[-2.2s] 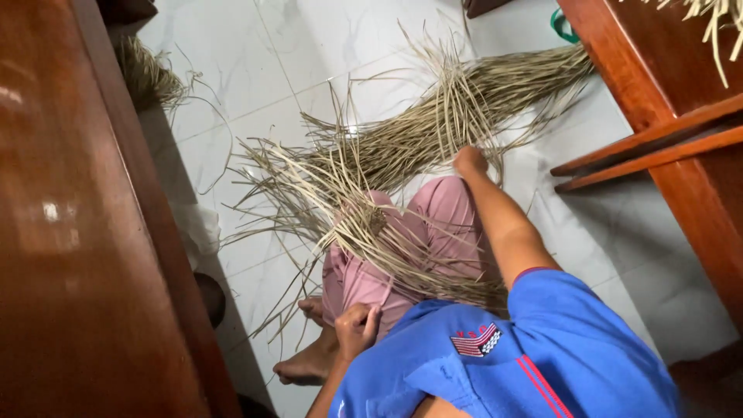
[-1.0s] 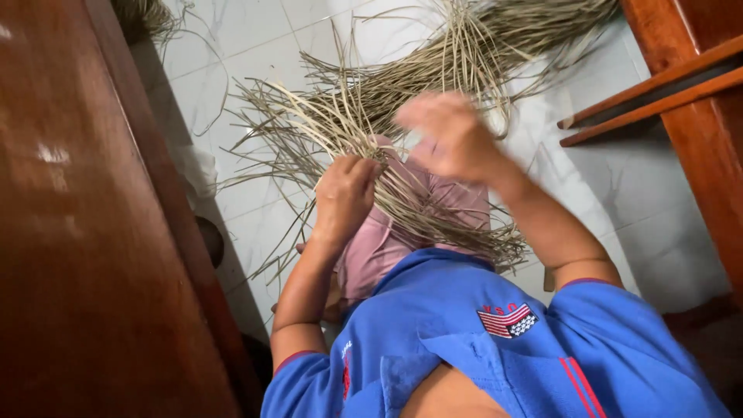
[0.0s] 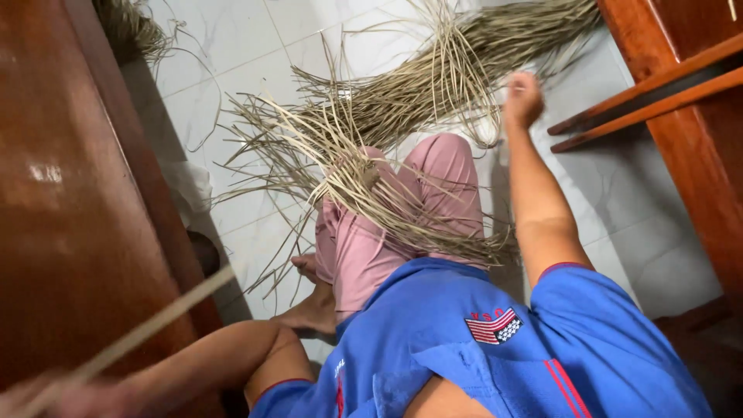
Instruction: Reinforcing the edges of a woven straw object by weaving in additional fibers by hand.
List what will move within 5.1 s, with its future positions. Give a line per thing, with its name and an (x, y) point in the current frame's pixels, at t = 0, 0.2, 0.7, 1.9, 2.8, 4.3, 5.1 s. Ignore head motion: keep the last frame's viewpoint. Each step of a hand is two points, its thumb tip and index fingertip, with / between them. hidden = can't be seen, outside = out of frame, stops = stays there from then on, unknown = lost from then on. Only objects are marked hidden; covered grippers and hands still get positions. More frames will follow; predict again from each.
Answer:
partly woven straw piece with long loose fibers: (355, 176) (355, 176) (355, 176) (324, 172) (340, 180) (335, 172) (342, 175)
single long straw strand: (232, 274) (507, 77) (365, 122) (310, 163) (341, 166) (333, 164) (339, 169)
left hand: (14, 385)/(13, 385) outside/(41, 388) (350, 149)/(351, 140) (306, 167)/(305, 168) (318, 188)/(321, 185) (315, 182)/(318, 186) (316, 186)/(318, 191)
right hand: (516, 84)/(514, 78) (527, 60)/(527, 60) (375, 88)/(375, 84) (314, 160)/(317, 159) (328, 124)/(326, 139) (348, 156)/(349, 150) (353, 164)/(356, 159)

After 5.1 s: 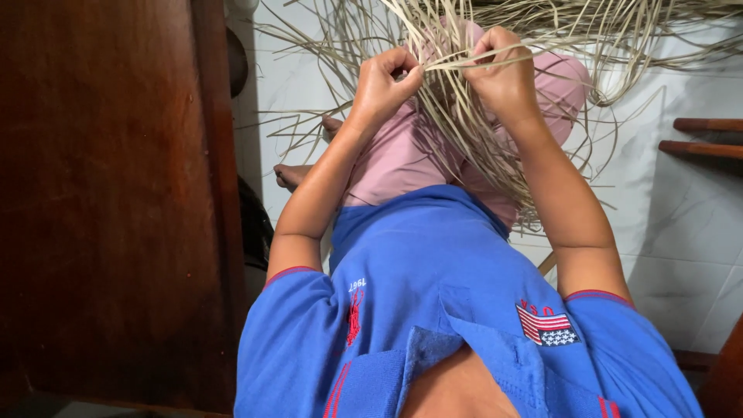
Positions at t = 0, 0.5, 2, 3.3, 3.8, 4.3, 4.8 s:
partly woven straw piece with long loose fibers: (447, 74) (451, 64) (457, 98) (450, 82) (445, 89) (440, 82) (434, 82)
left hand: (415, 73)/(415, 81) (419, 67)/(422, 69) (435, 96)/(430, 100) (426, 77)/(430, 75) (424, 73)/(428, 75) (418, 81)/(419, 85) (413, 72)/(416, 80)

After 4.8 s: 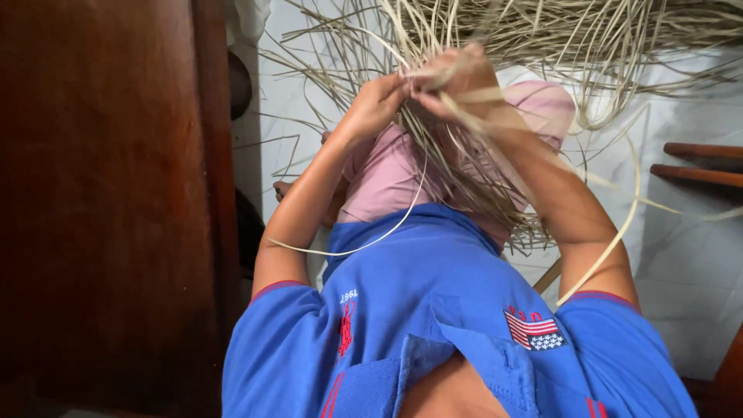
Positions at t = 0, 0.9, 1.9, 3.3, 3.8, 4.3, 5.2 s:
partly woven straw piece with long loose fibers: (425, 99) (433, 101) (430, 107) (429, 109) (432, 107) (438, 107) (439, 109)
left hand: (405, 90)/(409, 97) (422, 92)/(419, 95) (412, 99)/(420, 96) (415, 102)/(428, 94) (429, 100)/(435, 90) (425, 103)/(439, 89) (429, 109)/(444, 98)
right hand: (416, 80)/(416, 79) (423, 82)/(422, 74) (430, 93)/(430, 93) (437, 101)/(441, 94) (440, 94)/(438, 79) (449, 97)/(445, 85) (439, 98)/(452, 94)

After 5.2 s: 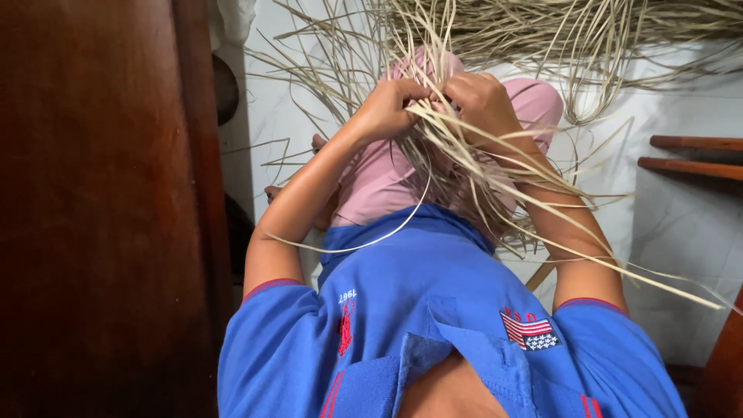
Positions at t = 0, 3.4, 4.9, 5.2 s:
partly woven straw piece with long loose fibers: (430, 113) (433, 70) (434, 89) (438, 111)
left hand: (420, 113)/(435, 102) (452, 59)/(434, 61) (402, 75)/(396, 78) (430, 82)/(412, 87)
right hand: (430, 102)/(442, 98) (431, 191)/(437, 136) (509, 93)/(534, 67) (454, 127)/(473, 97)

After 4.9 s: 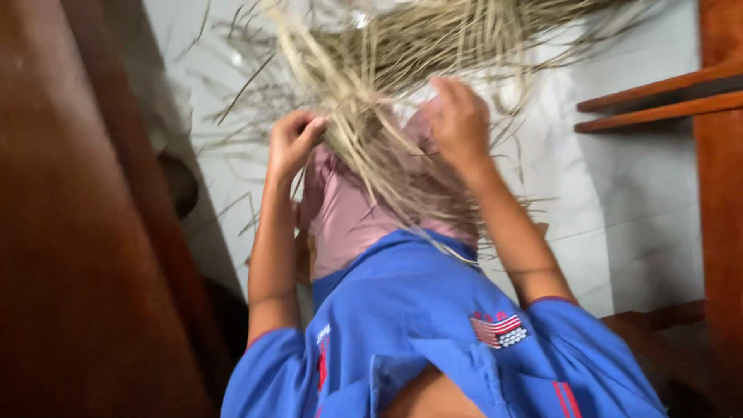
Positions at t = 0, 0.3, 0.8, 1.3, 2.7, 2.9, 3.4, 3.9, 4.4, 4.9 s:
partly woven straw piece with long loose fibers: (354, 122) (363, 138) (343, 134) stops
single long straw strand: hidden hidden (512, 116) (484, 96) (393, 116) (419, 99) (255, 114) (491, 118) (386, 143) (481, 111)
left hand: (326, 119)/(323, 122) (348, 118)/(337, 126) (320, 115)/(302, 101) (341, 133)/(341, 125) (387, 128)/(386, 124) (377, 134)/(387, 137) outside (244, 79)/(251, 55) (343, 102)/(345, 86) (293, 106)/(297, 93)
right hand: (418, 107)/(430, 80) (386, 148)/(393, 118) (508, 127)/(505, 125) (481, 103)/(480, 100) (396, 116)/(395, 108) (450, 55)/(446, 58) (642, 36)/(640, 29) outside (374, 41)/(377, 44) outside/(498, 5)

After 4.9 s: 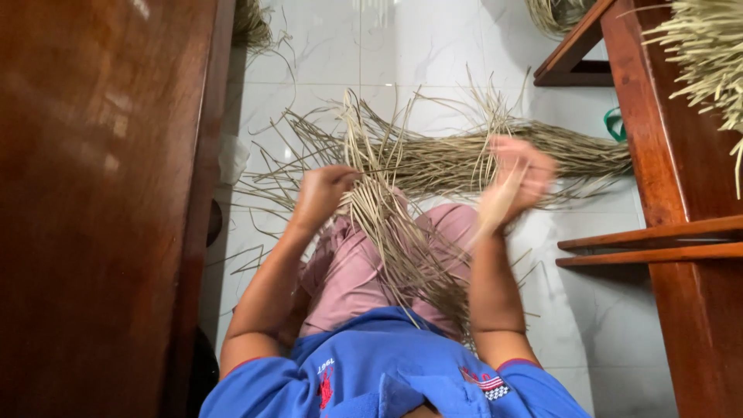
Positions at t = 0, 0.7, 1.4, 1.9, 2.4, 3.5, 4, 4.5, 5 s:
single long straw strand: (493, 209) (384, 199) (403, 198) (429, 192) (404, 187) (399, 209) (383, 212) (395, 217) (459, 172)
left hand: (355, 180)/(360, 173) (360, 187)/(357, 165) (403, 207)/(401, 203) (402, 207)/(408, 213) (269, 185)/(286, 187) (397, 211)/(396, 209) (365, 188)/(367, 188) (289, 187)/(291, 186) (292, 204)/(296, 203)
right hand: (516, 144)/(514, 147) (404, 218)/(403, 213) (407, 202)/(406, 200) (445, 181)/(444, 177) (515, 208)/(517, 210) (400, 214)/(402, 212) (402, 230)/(402, 236) (502, 255)/(501, 265) (613, 168)/(615, 167)

